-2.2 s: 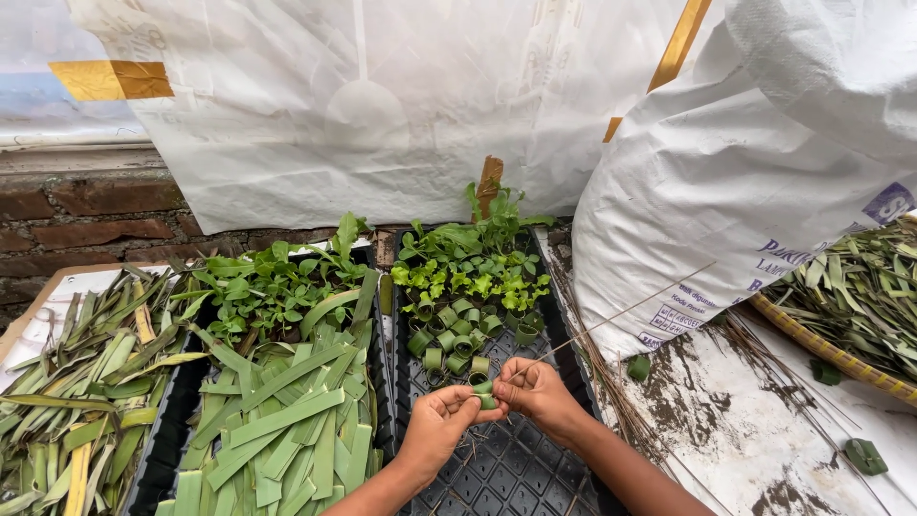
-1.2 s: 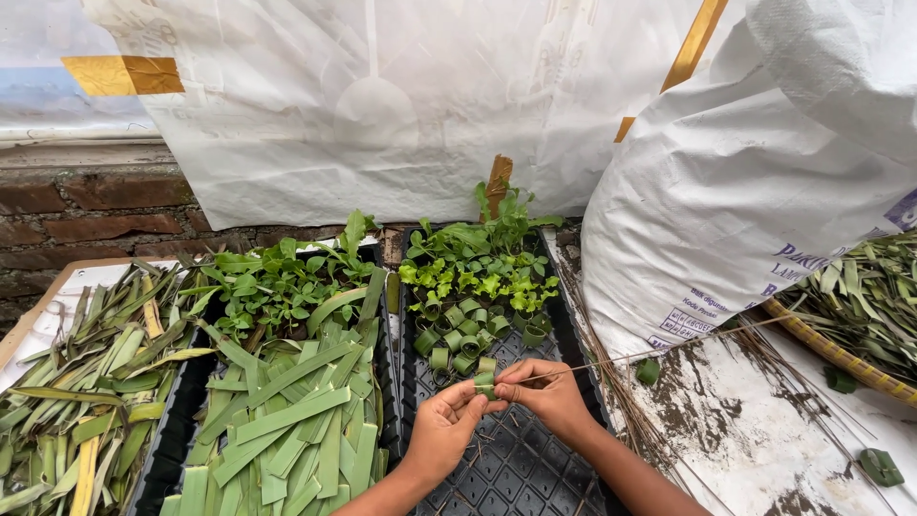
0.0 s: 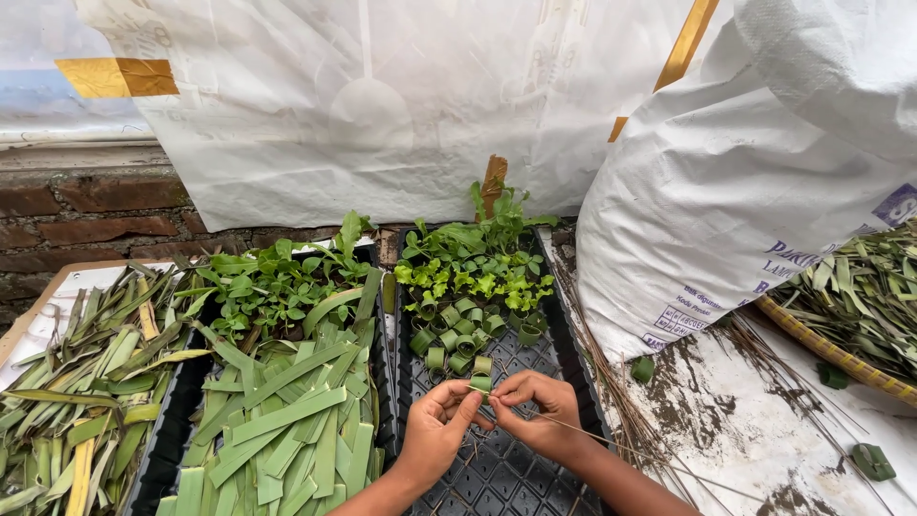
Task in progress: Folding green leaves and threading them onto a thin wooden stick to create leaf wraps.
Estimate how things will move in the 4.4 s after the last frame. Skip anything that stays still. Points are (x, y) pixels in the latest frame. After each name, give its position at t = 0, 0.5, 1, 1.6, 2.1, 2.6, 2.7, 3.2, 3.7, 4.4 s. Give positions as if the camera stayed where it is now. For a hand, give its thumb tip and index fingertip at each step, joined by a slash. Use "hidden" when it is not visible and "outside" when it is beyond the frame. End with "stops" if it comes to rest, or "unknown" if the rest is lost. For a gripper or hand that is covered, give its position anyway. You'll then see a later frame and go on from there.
thin wooden stick: (630, 451) (608, 452) (575, 466) (557, 381) (556, 369) (645, 342) (619, 356) (552, 373) (592, 324) (450, 288)
left hand: (480, 399)/(484, 394) (480, 402)/(481, 400) (484, 407)/(481, 404) (474, 391)/(479, 387) (472, 390)/(476, 392) (475, 392)/(478, 392) (472, 388)/(476, 389) (474, 390)/(480, 392) (469, 386)/(478, 389) (470, 383)/(476, 377)
right hand: (490, 403)/(507, 409) (492, 402)/(515, 415) (490, 405)/(509, 418) (492, 388)/(497, 381) (500, 387)/(496, 388) (501, 387)/(495, 387) (503, 384)/(491, 378) (503, 389)/(497, 383) (519, 376)/(513, 371) (485, 394)/(480, 377)

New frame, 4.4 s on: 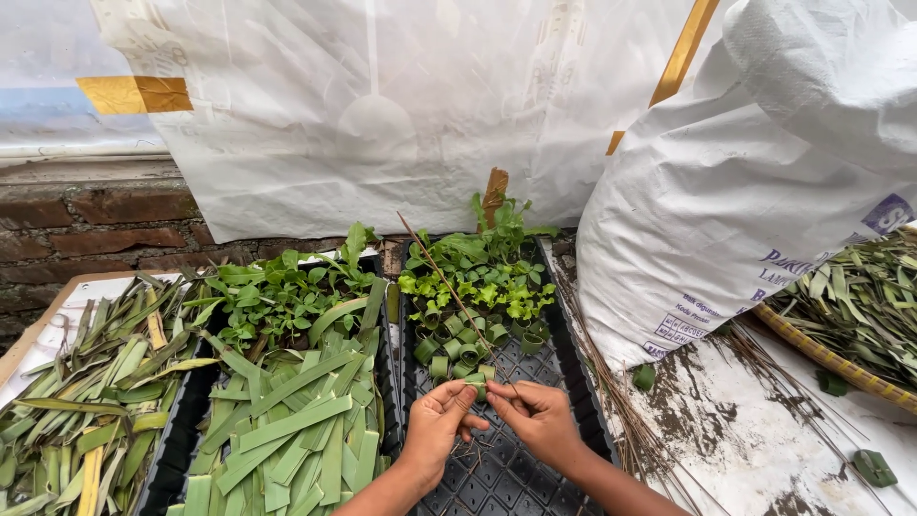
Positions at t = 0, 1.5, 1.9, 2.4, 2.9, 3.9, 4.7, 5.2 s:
thin wooden stick: (456, 298) (498, 265) (486, 268) (495, 263) (483, 266) (510, 285) (448, 352) (451, 487)
pliable green leaf strip: (298, 420) (298, 420) (336, 406) (375, 347) (356, 356) (487, 396) (477, 418) (470, 426)
left hand: (476, 391)/(482, 385) (423, 383)/(433, 364) (321, 450)/(322, 421) (376, 352)/(380, 345) (355, 358)/(350, 370) (441, 408)/(468, 374) (470, 425)/(492, 454) (466, 435)/(471, 458)
right hand: (491, 402)/(486, 385) (511, 379)/(507, 377) (510, 378)/(508, 379) (513, 376)/(510, 376) (517, 372)/(523, 390) (514, 420)/(540, 391) (491, 415)/(531, 425) (487, 432)/(493, 426)

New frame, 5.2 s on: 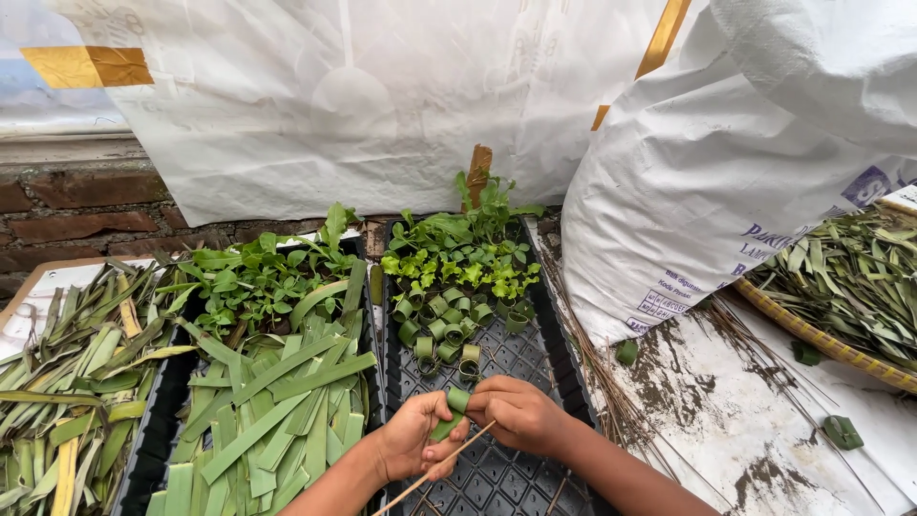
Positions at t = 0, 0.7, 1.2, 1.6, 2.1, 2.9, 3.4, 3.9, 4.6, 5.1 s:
thin wooden stick: (434, 470) (515, 231) (551, 252) (519, 227) (473, 263) (495, 234) (488, 235) (462, 252) hidden hidden
pliable green leaf strip: (451, 410) (472, 372) (464, 376) (465, 384) (472, 394) (473, 382) (467, 383) (469, 385) (440, 374) (467, 385)
left hand: (450, 417)/(454, 440) (470, 392)/(464, 381) (461, 388)/(461, 395) (452, 387)/(457, 400) (457, 394)/(465, 403) (472, 398)/(472, 384) (466, 389)/(473, 392) (466, 391)/(476, 395) (440, 370)/(451, 376) (466, 380)/(478, 385)
right hand: (470, 414)/(476, 408) (487, 385)/(522, 379) (481, 389)/(521, 378) (480, 383)/(520, 383) (474, 391)/(512, 376) (477, 390)/(523, 391) (474, 395)/(519, 391) (472, 397)/(519, 398) (518, 342)/(540, 366) (504, 363)/(506, 385)

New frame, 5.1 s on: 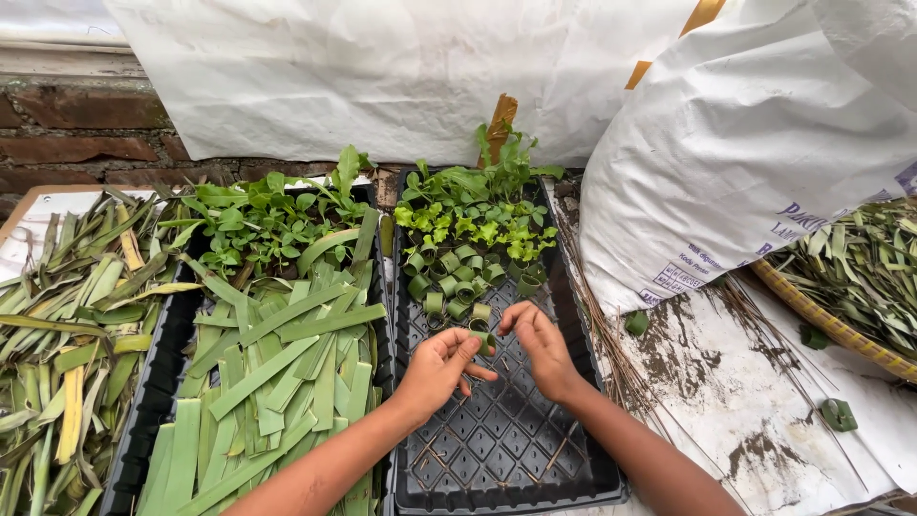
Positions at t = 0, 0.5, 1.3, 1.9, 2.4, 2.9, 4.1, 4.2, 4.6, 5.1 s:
thin wooden stick: hidden (613, 298) (511, 198) (572, 261) (625, 317) (456, 268) (426, 261) (417, 239) (394, 262) (401, 253)
left hand: (479, 336)/(489, 342) (473, 334)/(481, 336) (484, 343)/(488, 332) (476, 336)/(482, 340) (473, 334)/(480, 335) (474, 337)/(483, 342) (470, 338)/(480, 340) (475, 343)/(483, 341) (477, 367)/(484, 346) (475, 359)/(485, 345)
right hand: (519, 323)/(519, 344) (526, 322)/(495, 317) (490, 335)/(530, 351) (533, 312)/(510, 316) (514, 320)/(492, 327) (482, 354)/(482, 339) (486, 351)/(488, 351) stops

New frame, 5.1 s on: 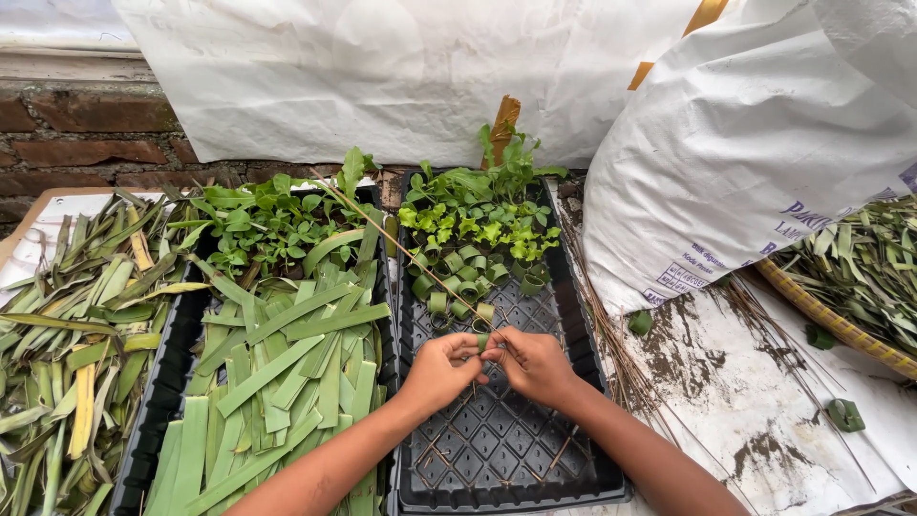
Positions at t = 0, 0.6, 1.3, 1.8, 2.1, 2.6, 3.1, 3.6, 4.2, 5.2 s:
thin wooden stick: (404, 254) (403, 265) (400, 260) (438, 218) (458, 218) (488, 241) (471, 245) (457, 219) (386, 287) (446, 221)
pliable green leaf strip: (483, 343) (477, 334) (482, 343) (480, 339) (484, 340) (482, 319) (487, 343) (487, 356) (482, 351) (489, 346)
left hand: (478, 359)/(488, 345) (477, 341)/(477, 337) (486, 361)/(480, 347) (478, 341)/(485, 339) (478, 334)/(488, 336) (470, 330)/(464, 319) (482, 351)/(492, 338) (479, 356)/(478, 324) (479, 333)/(487, 339) (498, 364)/(486, 330)
right hand: (489, 349)/(491, 351) (486, 352)/(491, 354) (494, 346)/(494, 349) (489, 340)/(483, 326) (492, 355)/(489, 326) (501, 322)/(498, 327) (492, 352)/(492, 351) (488, 346)/(491, 343) (495, 338)/(487, 349) (489, 343)/(488, 330)

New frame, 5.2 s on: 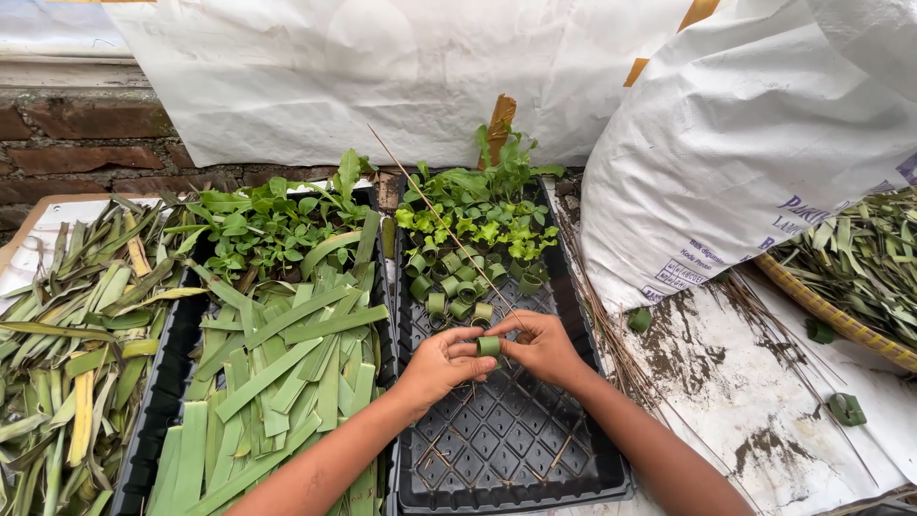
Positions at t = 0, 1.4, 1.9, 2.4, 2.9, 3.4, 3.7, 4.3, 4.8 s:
thin wooden stick: (441, 222) (435, 265) (460, 262) (450, 244) (435, 235) (476, 203) (490, 196) (466, 210) (678, 347)
pliable green leaf strip: (487, 347) (472, 336) (484, 351) (486, 346) (488, 336) (485, 335) (487, 338) stops
left hand: (496, 365)/(483, 331) (468, 336)/(465, 332) (474, 351)/(469, 333) (481, 352)/(471, 338) (485, 347)/(487, 335) (489, 356)/(486, 353) (494, 361)/(490, 344) (489, 355)/(501, 347) (483, 351)/(490, 341)
right hand: (487, 344)/(486, 331) (494, 344)/(487, 354) (488, 340)/(484, 344) (490, 344)/(493, 355) (494, 344)/(493, 346) (497, 344)/(494, 344) (498, 345)/(497, 347) (495, 349)/(499, 353) (538, 327)/(510, 344)

